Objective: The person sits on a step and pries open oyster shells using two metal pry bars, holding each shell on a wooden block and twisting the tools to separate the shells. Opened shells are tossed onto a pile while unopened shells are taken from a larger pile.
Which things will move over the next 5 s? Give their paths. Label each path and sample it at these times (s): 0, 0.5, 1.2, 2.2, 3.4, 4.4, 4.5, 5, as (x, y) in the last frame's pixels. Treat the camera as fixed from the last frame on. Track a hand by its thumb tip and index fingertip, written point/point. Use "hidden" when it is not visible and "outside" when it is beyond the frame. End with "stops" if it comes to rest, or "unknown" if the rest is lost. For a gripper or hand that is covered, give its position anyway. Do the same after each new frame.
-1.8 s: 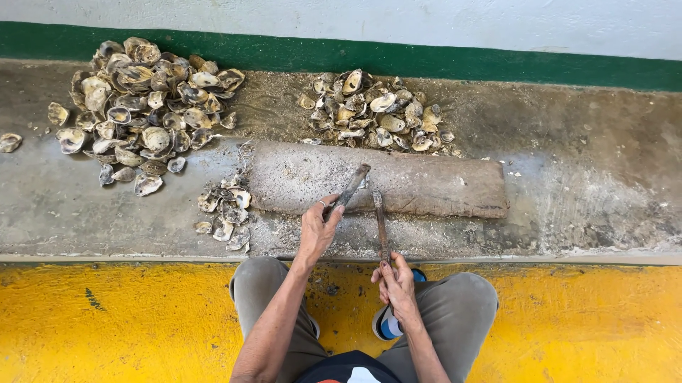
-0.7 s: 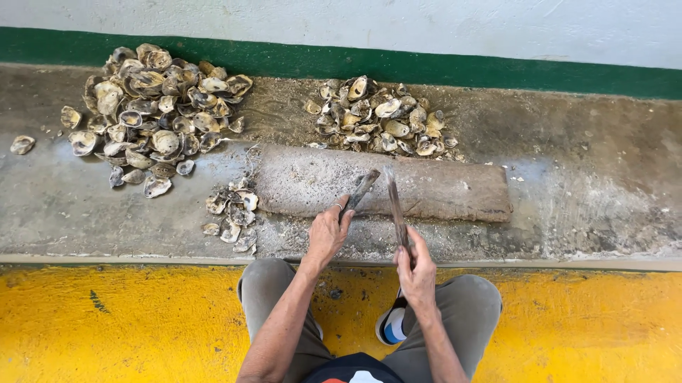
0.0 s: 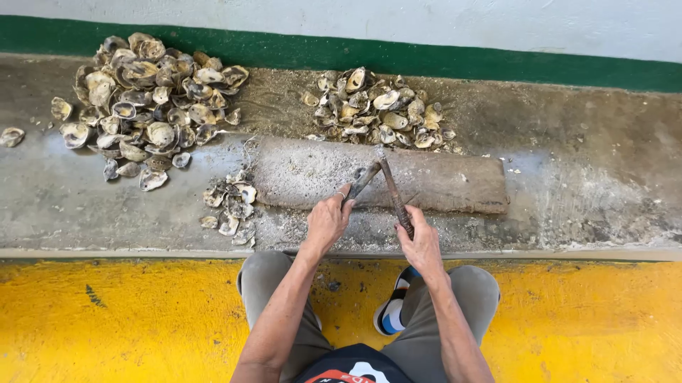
rusty metal hammer bar: (395, 196) (397, 188) (393, 196) (425, 157) (413, 161) (383, 196) (380, 195) (377, 165)
gray pry tool with spike: (360, 185) (360, 184) (359, 184) (360, 182) (360, 184) (360, 183) (360, 185) (378, 189)
left hand: (353, 201)/(347, 185) (352, 200)/(347, 183) (352, 199)/(346, 181) (351, 199)/(345, 182) (353, 200)/(346, 183) (353, 200)/(347, 182) (354, 201)/(347, 184) (370, 212)/(372, 193)
right hand: (399, 225)/(406, 206) (405, 223)/(410, 194) (401, 225)/(402, 199) (426, 209)/(439, 182) (418, 212)/(428, 185) (393, 223)/(392, 197) (389, 225)/(392, 200) (378, 204)/(385, 196)

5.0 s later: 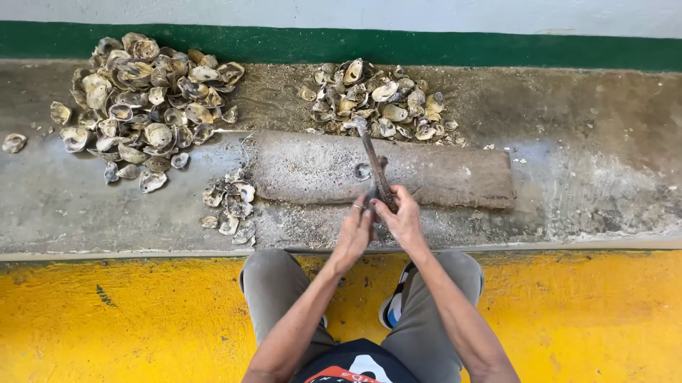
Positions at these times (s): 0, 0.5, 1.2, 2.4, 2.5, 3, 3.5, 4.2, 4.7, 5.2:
rusty metal hammer bar: (374, 163) (370, 171) (376, 167) (375, 168) (376, 168) (379, 169) (395, 162) (392, 162) (401, 157) (392, 164)
gray pry tool with spike: (375, 187) (372, 217) (380, 212) (379, 216) (380, 215) (379, 214) (386, 206) (386, 203) (390, 200) (386, 206)
small dark oyster shell: (362, 170) (360, 171) (333, 166) (349, 129) (350, 127) hidden hidden hidden hidden hidden
small white oyster shell: hidden hidden hidden hidden hidden (356, 135) (366, 160) (362, 169) (366, 169) (367, 176)
left hand: (368, 211)/(370, 191) (363, 180)/(357, 155) (342, 166)/(332, 157) (357, 142)/(354, 135) (356, 143)/(354, 131) (357, 143)/(356, 141) (357, 170)/(365, 163) (357, 162)/(350, 155) (358, 165)/(356, 164) (357, 164)/(356, 166)
right hand: (376, 202)/(383, 194) (372, 210)/(383, 195) (379, 207)/(391, 194) (377, 207)/(389, 192) (377, 206)/(387, 192) (379, 206)/(389, 192) (387, 200)/(395, 189) (387, 202)/(396, 187) (393, 198)/(402, 183) (387, 202)/(396, 187)

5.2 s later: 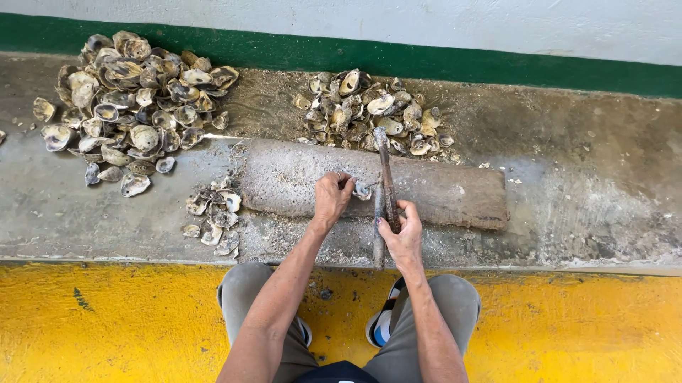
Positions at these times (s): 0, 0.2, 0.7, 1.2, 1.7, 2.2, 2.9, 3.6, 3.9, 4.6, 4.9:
rusty metal hammer bar: (388, 181) (384, 181) (376, 175) (385, 191) (384, 191) (397, 187) (389, 194) (386, 197) (409, 175) (383, 185) (399, 171)
gray pry tool with spike: (379, 223) (377, 225) (368, 217) (359, 198) (357, 194) (358, 194) (361, 195) (356, 194) stops
left hand: (352, 178)/(351, 179) (353, 176)/(351, 176) (371, 237)/(362, 216) (348, 219)/(346, 202) (343, 212)/(344, 199) (346, 214)/(343, 201) (348, 214)/(346, 199) (344, 212)/(341, 198) stops
right hand: (381, 220)/(391, 204) (378, 222)/(388, 207) (374, 214)/(381, 202) (394, 225)/(398, 199) (389, 234)/(397, 213) (398, 230)/(412, 200) (389, 234)/(387, 223) (390, 233)/(398, 207) (405, 221)/(428, 189) (386, 225)/(392, 196) (402, 220)/(414, 193)

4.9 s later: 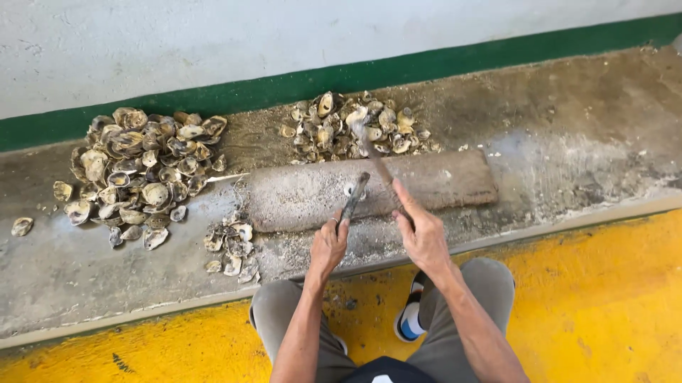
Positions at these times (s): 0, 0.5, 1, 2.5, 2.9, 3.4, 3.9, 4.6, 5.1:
rusty metal hammer bar: (382, 170) (383, 194) (386, 202) (392, 159) (381, 197) (397, 159) (384, 202) (373, 195) (390, 160)
right hand: (397, 214)/(400, 185) (392, 226)/(391, 196) (400, 228)/(396, 205) (403, 208)/(412, 179) (392, 225)/(392, 197) (406, 211)/(416, 184) (397, 232)/(395, 207) (388, 225)/(384, 200) (403, 207)/(411, 178)

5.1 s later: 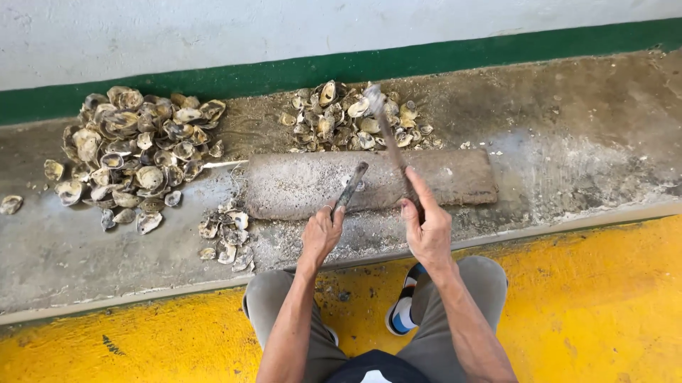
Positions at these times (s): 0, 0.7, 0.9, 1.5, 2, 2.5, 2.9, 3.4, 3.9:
rusty metal hammer bar: (394, 152) (390, 164) (394, 143) (388, 147) (367, 194) (374, 179) (373, 194) stops
right hand: (404, 200)/(414, 172) (402, 207)/(407, 179) (400, 196)/(410, 171) (401, 201)/(409, 172) (384, 224)/(381, 196) (385, 218)/(386, 192) (387, 227)/(384, 199) stops

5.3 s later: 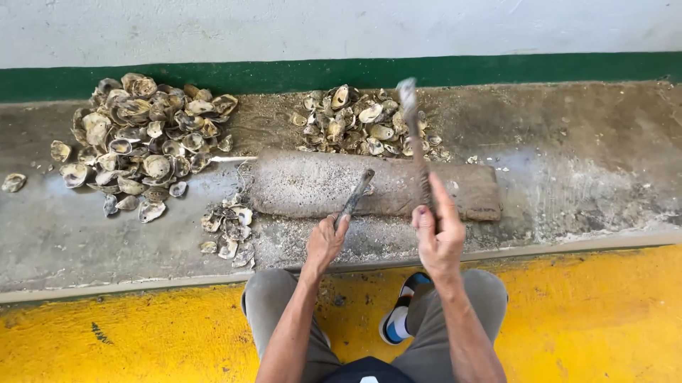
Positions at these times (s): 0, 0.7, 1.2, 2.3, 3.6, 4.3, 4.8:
rusty metal hammer bar: (419, 154) (391, 205) (391, 223) (389, 222) (389, 217) (364, 183) (364, 183)
gray pry tool with spike: (355, 197) (355, 200) (353, 202) (357, 208) (352, 205) (380, 228) (388, 236)
small white oyster shell: (364, 188) (364, 188) (364, 188) (369, 184) (371, 185) (363, 208) (344, 210)
left hand: (345, 216)/(336, 217) (345, 220)/(337, 227) (343, 224)/(343, 223) (344, 232)/(347, 220) (342, 230)/(355, 221) (336, 221)/(337, 209) (333, 204)/(346, 186)
right hand: (421, 208)/(435, 179) (398, 237)/(401, 214) (398, 256)/(402, 236) (393, 257)/(401, 237) (392, 235)/(404, 213) (382, 234)/(374, 227) (388, 244)/(377, 234)

